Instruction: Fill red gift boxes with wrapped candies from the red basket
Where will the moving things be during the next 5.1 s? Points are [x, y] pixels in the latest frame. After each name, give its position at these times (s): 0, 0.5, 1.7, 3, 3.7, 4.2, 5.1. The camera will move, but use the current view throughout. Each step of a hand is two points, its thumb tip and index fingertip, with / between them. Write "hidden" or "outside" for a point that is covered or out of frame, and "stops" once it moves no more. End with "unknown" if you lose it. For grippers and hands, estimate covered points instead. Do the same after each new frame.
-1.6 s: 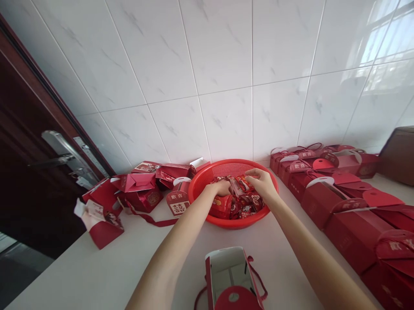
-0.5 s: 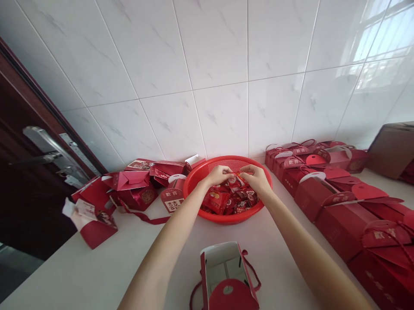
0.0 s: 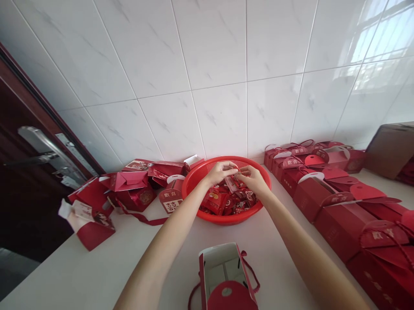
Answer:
left hand: [241, 170]/[239, 170] [223, 191]/[225, 191] [231, 185]/[237, 186] [233, 169]/[232, 165] [229, 195]/[229, 191] [227, 181]/[228, 183] [236, 180]/[240, 179]
right hand: [235, 176]/[238, 172] [240, 175]/[243, 172] [241, 174]/[246, 171] [234, 173]/[237, 175] [239, 168]/[243, 170] [239, 168]/[243, 170] [243, 167]/[251, 167]

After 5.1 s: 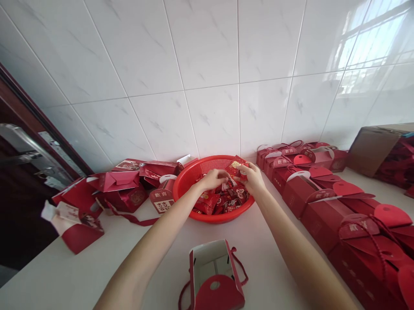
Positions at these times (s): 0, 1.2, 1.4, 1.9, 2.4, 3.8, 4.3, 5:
red gift box with cord handles and gold emblem: [214, 276] [214, 276] [214, 276] [214, 276] [214, 276] [214, 276] [227, 269] [229, 261]
bunch of red wrapped candies: [237, 171] [230, 168] [222, 171] [198, 184] [192, 196] [217, 229] [224, 223] [226, 224]
right hand: [235, 166]/[242, 166] [236, 165]/[237, 160] [229, 169]/[228, 160] [211, 185]/[214, 168] [205, 186]/[210, 178] [223, 232]/[217, 232] [231, 224]/[224, 224] [227, 227]/[223, 223]

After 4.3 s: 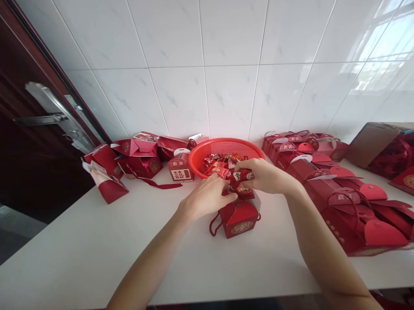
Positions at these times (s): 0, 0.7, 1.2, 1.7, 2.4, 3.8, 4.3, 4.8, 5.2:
bunch of red wrapped candies: [240, 182] [241, 182] [236, 178] [243, 199] [237, 209] hidden hidden hidden hidden
left hand: [234, 194]/[222, 199] [242, 218]/[225, 204] [240, 225]/[226, 205] [240, 225]/[228, 204] [238, 225]/[226, 204] [234, 201]/[234, 193] [228, 203]/[231, 198] [228, 203]/[232, 197] [215, 200]/[217, 188]
right hand: [244, 184]/[239, 183] [242, 185]/[238, 183] [232, 180]/[236, 178] [236, 197]/[241, 191] [249, 198]/[240, 189] [245, 200]/[244, 188] [248, 188]/[244, 199] [247, 195]/[244, 193] [243, 199]/[238, 195]

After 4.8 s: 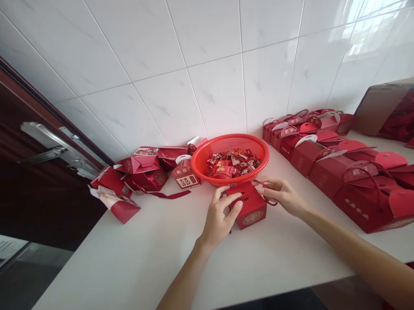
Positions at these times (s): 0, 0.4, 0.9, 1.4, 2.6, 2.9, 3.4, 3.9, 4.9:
red gift box with cord handles and gold emblem: [248, 207] [247, 206] [248, 209] [246, 211] [250, 207] [251, 206] [251, 205] [253, 207] [256, 202]
left hand: [239, 201]/[242, 194] [225, 200]/[225, 188] [214, 198]/[220, 182] [227, 195]/[231, 189] [239, 184]/[239, 184] [244, 196]/[242, 189] [244, 200]/[244, 193] [242, 198]/[243, 190] [245, 204]/[237, 184]
right hand: [257, 190]/[253, 187] [253, 195]/[248, 191] [252, 195]/[249, 193] [243, 184]/[251, 187] [237, 189]/[247, 188] [242, 191]/[248, 188] [239, 191]/[244, 184] [238, 194]/[245, 192] [251, 183]/[257, 181]

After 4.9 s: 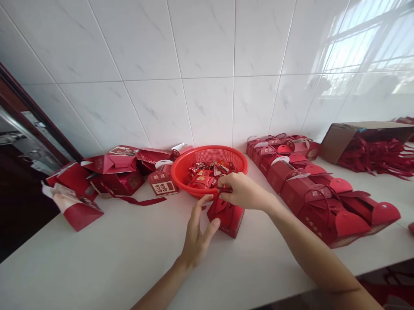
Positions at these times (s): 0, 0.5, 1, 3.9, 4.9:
red gift box with cord handles and gold emblem: [227, 215] [237, 219] [234, 212] hidden hidden
left hand: [217, 217]/[212, 196] [227, 228]/[220, 200] [235, 233]/[219, 195] [232, 231]/[223, 243] [160, 171]/[164, 170]
right hand: [226, 196]/[230, 195] [234, 190]/[245, 191] [232, 181]/[239, 186] [276, 133]/[275, 135] outside/[178, 309]

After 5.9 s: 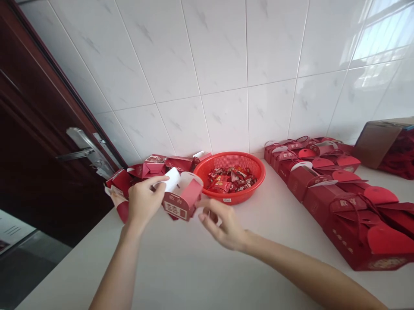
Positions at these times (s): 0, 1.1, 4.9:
red gift box with white character label: [181, 197] [230, 230] [229, 224]
left hand: [161, 184]/[168, 180] [211, 232]/[207, 216] unknown
right hand: [200, 218]/[194, 212] [250, 226]/[244, 212] [229, 182]/[227, 178]

